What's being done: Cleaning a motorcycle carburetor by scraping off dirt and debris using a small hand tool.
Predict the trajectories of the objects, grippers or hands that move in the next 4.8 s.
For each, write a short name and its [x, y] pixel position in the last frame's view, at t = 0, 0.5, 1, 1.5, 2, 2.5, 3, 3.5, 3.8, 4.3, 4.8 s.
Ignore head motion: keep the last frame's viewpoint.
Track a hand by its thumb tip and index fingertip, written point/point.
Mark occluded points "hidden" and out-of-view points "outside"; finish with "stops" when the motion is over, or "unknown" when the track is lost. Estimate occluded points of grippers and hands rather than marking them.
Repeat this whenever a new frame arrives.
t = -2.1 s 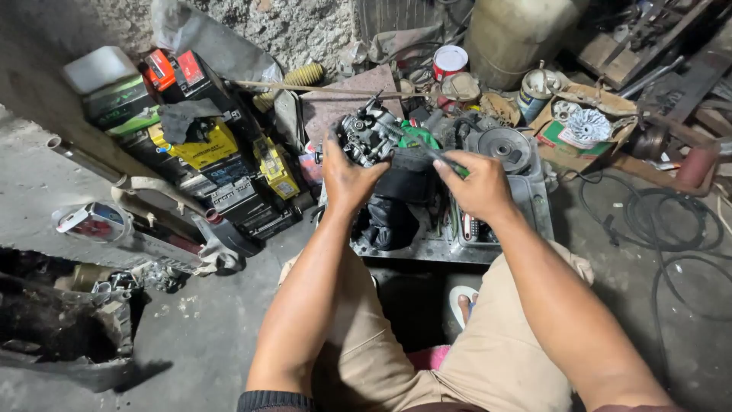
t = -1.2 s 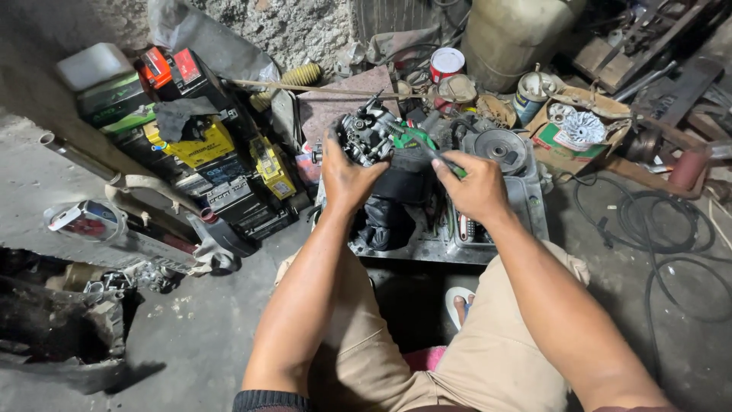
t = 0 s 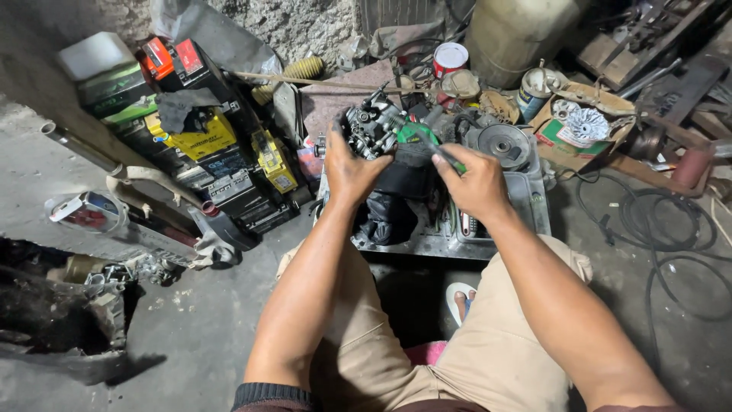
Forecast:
left hand: [389, 162]/[341, 121] [394, 162]/[348, 118] [391, 161]/[349, 119] [389, 161]/[346, 117] [387, 161]/[338, 123] [388, 158]/[338, 119] [395, 162]/[347, 117] [391, 162]/[344, 119] [386, 157]/[335, 121] [393, 159]/[348, 119] [405, 149]/[361, 129]

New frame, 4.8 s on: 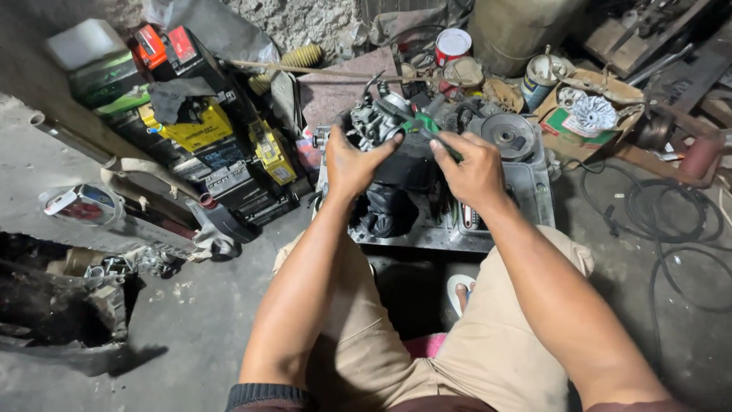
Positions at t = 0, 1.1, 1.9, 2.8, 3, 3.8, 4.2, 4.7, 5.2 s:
metal motorcycle carburetor: [374, 119] [354, 117] [345, 119] [349, 117] [345, 116] [348, 118] [353, 120] [357, 123] [359, 123]
left hand: [400, 143]/[356, 123] [369, 117]/[356, 125] [353, 119]/[341, 132] [376, 126]/[336, 125] [372, 121]/[331, 122] [345, 116]/[343, 131] [318, 111]/[364, 115] [329, 112]/[371, 119] [336, 110]/[369, 117]

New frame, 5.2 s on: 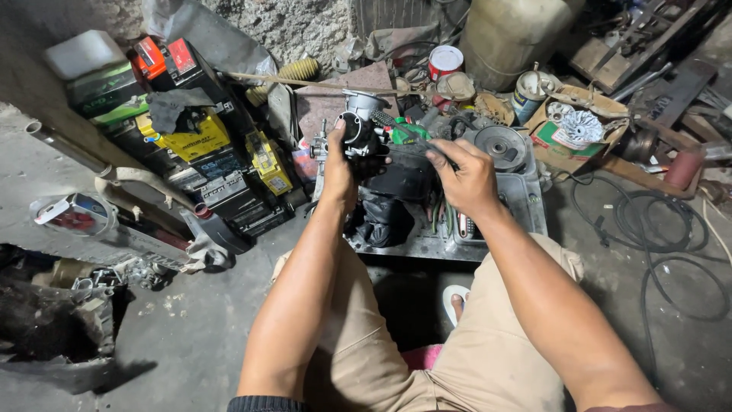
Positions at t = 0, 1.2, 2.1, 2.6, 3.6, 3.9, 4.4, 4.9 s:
left hand: [337, 117]/[369, 125] [351, 124]/[363, 124] [348, 121]/[364, 130] stops

